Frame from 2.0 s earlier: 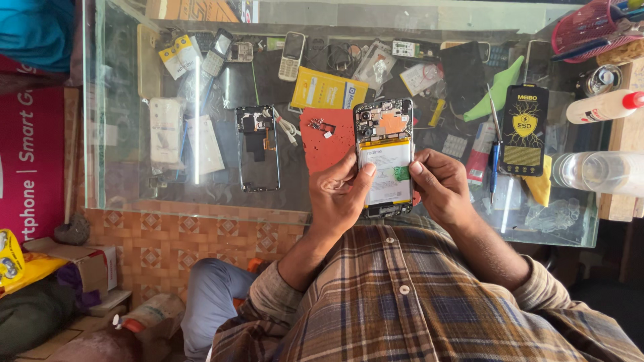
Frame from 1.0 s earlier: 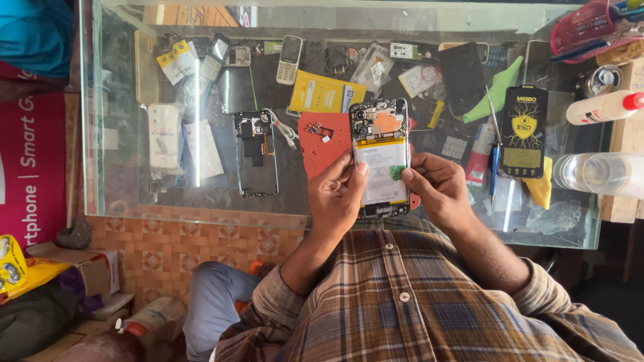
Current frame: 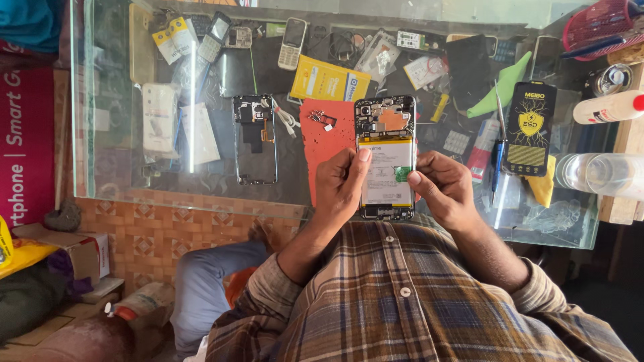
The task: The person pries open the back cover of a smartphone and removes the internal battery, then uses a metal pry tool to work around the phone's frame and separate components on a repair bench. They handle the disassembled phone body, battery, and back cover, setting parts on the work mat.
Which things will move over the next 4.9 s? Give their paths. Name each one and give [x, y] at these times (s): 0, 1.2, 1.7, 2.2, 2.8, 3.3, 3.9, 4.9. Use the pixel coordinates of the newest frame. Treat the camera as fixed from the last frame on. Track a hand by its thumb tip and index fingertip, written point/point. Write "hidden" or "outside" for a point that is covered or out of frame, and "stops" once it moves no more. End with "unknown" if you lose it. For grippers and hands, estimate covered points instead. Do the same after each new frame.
opened smartphone body: [385, 158] [382, 151] [386, 145] [387, 147] [383, 144] [377, 150] [376, 168] [389, 151]
white phone battery with yellow edges: [386, 174] [382, 166] [387, 157] [389, 159] [388, 156] [383, 161] [390, 170] [392, 146]
left hand: [363, 155]/[361, 176] [356, 145]/[357, 173] [378, 158]/[374, 167] [360, 150]/[371, 162] [377, 167]/[378, 160] [377, 172]/[374, 163] [320, 162]/[348, 139] [376, 157]/[377, 155]
right hand: [416, 174]/[410, 172] [406, 168]/[403, 165] [400, 166]/[402, 155] [415, 157]/[403, 153] [403, 153]/[414, 146] [415, 147]/[424, 144] [418, 149]/[418, 144] [387, 147]/[382, 167]

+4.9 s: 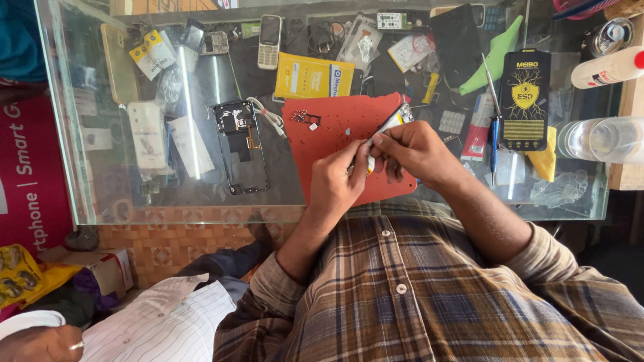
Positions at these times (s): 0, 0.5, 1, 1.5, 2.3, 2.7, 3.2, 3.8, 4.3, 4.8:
left hand: [366, 147]/[368, 145] [354, 136]/[357, 146] [357, 137]/[354, 156] [356, 138]/[355, 156] [357, 138]/[354, 158] [356, 139]/[355, 157] [356, 138]/[354, 157] [356, 136]/[355, 154] [355, 134]/[355, 153] [357, 138]/[359, 141]
right hand: [378, 135]/[375, 157] [376, 131]/[381, 155] [379, 134]/[385, 157] [380, 136]/[388, 159] [382, 137]/[390, 160] [382, 138]/[390, 160] [382, 137]/[392, 160] [384, 136]/[394, 159] [384, 138]/[398, 161] [420, 119]/[400, 147]

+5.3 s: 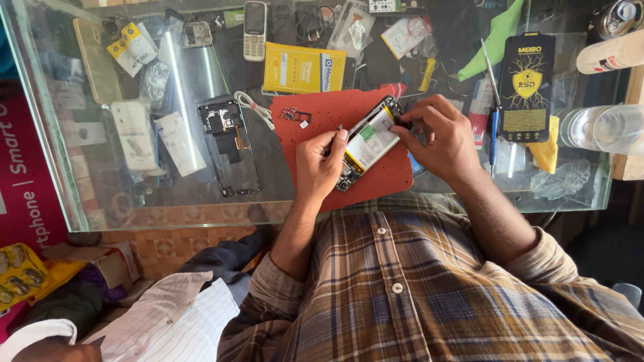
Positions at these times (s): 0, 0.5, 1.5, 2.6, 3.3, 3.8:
white phone battery with yellow edges: [371, 140] [375, 141] [378, 155] [397, 178] [403, 181] [405, 180]
left hand: [344, 132]/[348, 143] [346, 132]/[349, 140] [361, 142]/[366, 144] [347, 131]/[350, 131] [351, 133]/[355, 136] [351, 134]/[356, 138]
right hand: [398, 129]/[407, 119] [410, 128]/[411, 109] [383, 163]/[382, 135] [407, 171]/[412, 171] [402, 170]/[420, 173] [400, 172]/[421, 171]

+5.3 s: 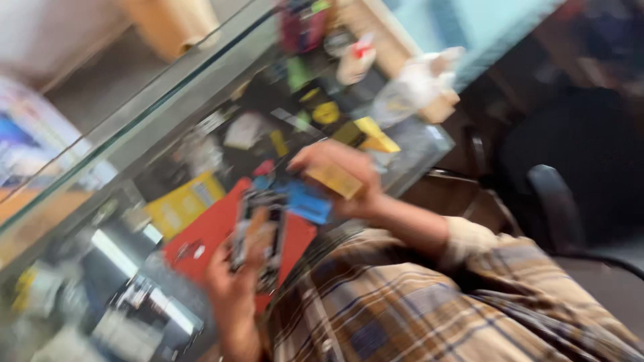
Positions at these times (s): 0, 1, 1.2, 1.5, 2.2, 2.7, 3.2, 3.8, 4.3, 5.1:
opened smartphone body: [258, 239] [236, 245] [249, 233] [257, 229] [223, 255] [235, 261] [241, 263] [242, 262] [233, 268] [211, 280]
white phone battery with yellow edges: [333, 180] [195, 275] [157, 313] [155, 318] [148, 330] stops
left hand: [255, 250]/[244, 235] [185, 293]/[196, 280] [151, 328]/[158, 322] [149, 333]/[142, 342] [172, 293]/[209, 218] [179, 287]/[232, 214] [193, 292]/[237, 220] [198, 304]/[234, 220] [187, 309]/[223, 224] [188, 283]/[192, 240]
right hand: [307, 179]/[300, 165] [234, 253]/[203, 240] [252, 220]/[228, 194] [294, 237]/[242, 201] [261, 284]/[234, 226] [258, 282]/[260, 271] [263, 267]/[270, 266] [268, 264]/[276, 264] [270, 258]/[280, 261] [268, 258]/[268, 247]

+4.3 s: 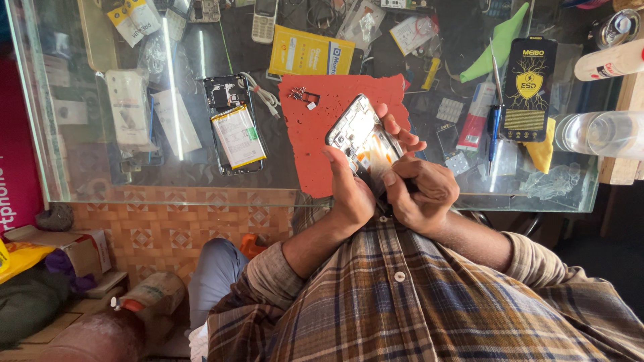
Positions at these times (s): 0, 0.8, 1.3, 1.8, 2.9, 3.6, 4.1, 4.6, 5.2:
opened smartphone body: [370, 151] [344, 145] [353, 149] [369, 159] [371, 159] [371, 152] [371, 156] [370, 156] [362, 155]
left hand: [319, 150]/[385, 109] [333, 131]/[351, 99] [351, 131]/[358, 103] [367, 136]/[387, 119] [388, 175]/[386, 135] [391, 174]/[383, 123] [394, 165]/[388, 129] [382, 150]/[387, 131] [374, 142]/[371, 120]
right hand: [390, 168]/[395, 178] [392, 167]/[393, 160] [370, 204]/[383, 194] [384, 197]/[394, 201] [396, 188]/[420, 200] [394, 190]/[405, 160] [399, 177]/[411, 160] [396, 174]/[396, 153] [390, 185]/[393, 162]

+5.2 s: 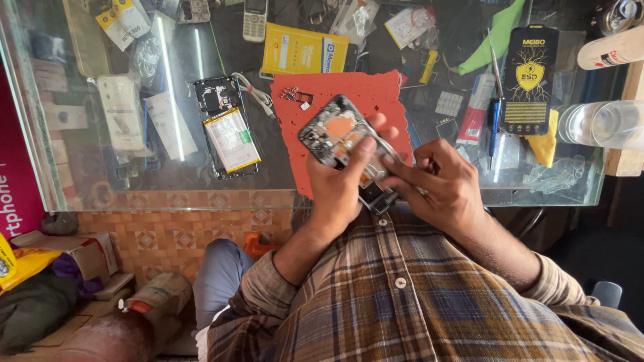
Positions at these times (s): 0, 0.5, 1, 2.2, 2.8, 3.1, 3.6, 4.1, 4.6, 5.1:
opened smartphone body: [355, 154] [350, 150] [350, 149] [380, 167] [382, 169] [377, 164] [372, 159] [333, 140] [350, 139] [355, 141]
left hand: [367, 140]/[364, 118] [363, 139]/[351, 111] [371, 138]/[366, 120] [325, 146]/[384, 129] [339, 141]/[382, 130] [338, 129]/[368, 121] [344, 140]/[355, 121] [279, 122]/[325, 90] [311, 126]/[333, 88] [323, 126]/[338, 89]
right hand: [387, 184]/[388, 160] [388, 183]/[392, 151] [382, 195]/[385, 166] [378, 157]/[393, 140] [386, 154]/[382, 143] [388, 156]/[382, 149] [377, 152]/[376, 145] [380, 198]/[399, 162] [376, 203]/[378, 163] [386, 197]/[383, 165]

